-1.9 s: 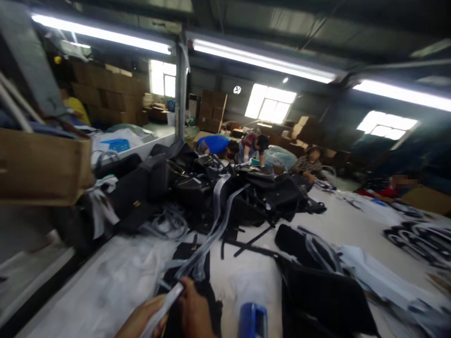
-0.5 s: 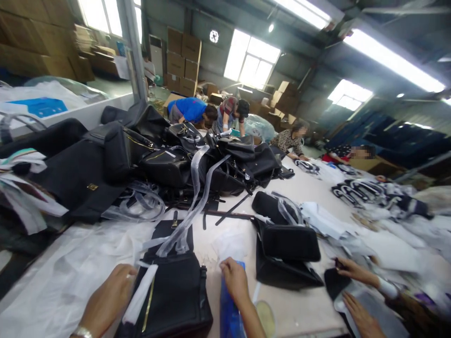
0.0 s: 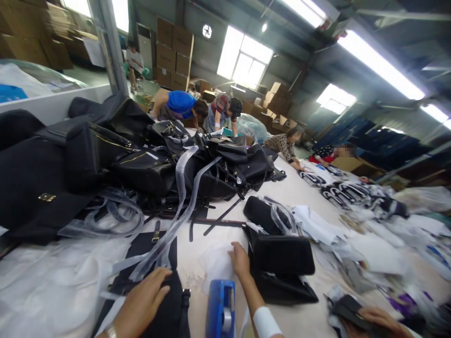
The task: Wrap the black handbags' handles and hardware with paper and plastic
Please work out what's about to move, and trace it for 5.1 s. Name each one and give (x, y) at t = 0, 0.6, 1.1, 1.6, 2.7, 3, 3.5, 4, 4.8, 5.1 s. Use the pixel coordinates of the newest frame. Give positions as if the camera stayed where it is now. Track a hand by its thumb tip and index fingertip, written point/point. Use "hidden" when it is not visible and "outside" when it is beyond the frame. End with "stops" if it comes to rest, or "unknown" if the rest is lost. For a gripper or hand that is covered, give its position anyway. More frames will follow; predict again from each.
black handbag with gold zipper: (149, 296) (145, 294) (145, 294) (145, 294) (146, 337) outside (135, 325) (143, 314) (146, 316) (141, 320)
white wrapping paper sheet: hidden (220, 258) (220, 257) (220, 250) (133, 308) (154, 306) (177, 315) (190, 312) (194, 319) (193, 313)
left hand: (167, 286)/(173, 274) (212, 265)/(214, 250) (210, 268)/(212, 251) (210, 270)/(210, 250) (137, 302)/(145, 285) (155, 310)/(166, 288) (185, 311)/(196, 292) (189, 307)/(196, 288) (194, 309)/(201, 295) (192, 303)/(198, 294)
right hand: (232, 252)/(231, 246) (231, 244)/(230, 245) (230, 246)/(231, 244) (228, 239)/(226, 240) (184, 291)/(191, 302) (184, 293)/(185, 284) (193, 286)/(192, 285) (195, 283)/(198, 272) (199, 286)/(197, 283) (213, 285)/(203, 272)

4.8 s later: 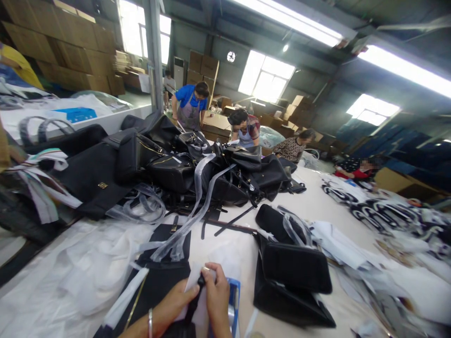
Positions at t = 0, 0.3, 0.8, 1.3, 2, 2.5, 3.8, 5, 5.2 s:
black handbag with gold zipper: (161, 289) (157, 291) (156, 292) (146, 296) (153, 302) (164, 294) (165, 309) (162, 302) (163, 307)
white wrapping paper sheet: (199, 296) (200, 291) (195, 296) (187, 299) (201, 295) (213, 289) (209, 308) (202, 307) (203, 306)
left hand: (201, 285)/(207, 280) (199, 280)/(205, 277) (208, 283)/(210, 289) unknown
right hand: (206, 270)/(205, 268) (219, 270)/(211, 261) unknown

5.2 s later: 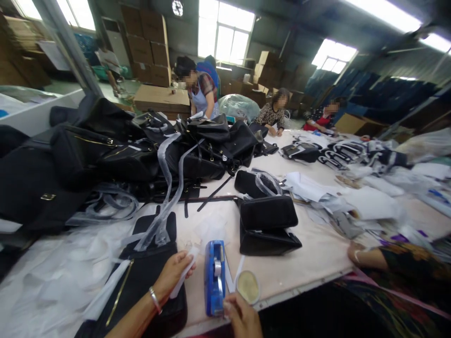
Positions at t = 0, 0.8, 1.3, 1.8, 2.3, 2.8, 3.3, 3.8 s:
black handbag with gold zipper: (144, 284) (145, 270) (141, 267) (141, 277) (137, 284) (139, 283) (140, 278) (138, 285)
white wrapping paper sheet: (183, 270) (180, 267) (169, 271) (185, 259) (177, 271) (179, 265) stops
left hand: (195, 256)/(194, 264) (189, 249)/(192, 256) (182, 249)/(186, 252) (191, 258)/(188, 241) (177, 261)/(186, 270) (179, 265)/(185, 267) (183, 259)/(182, 268) (183, 259)/(183, 269)

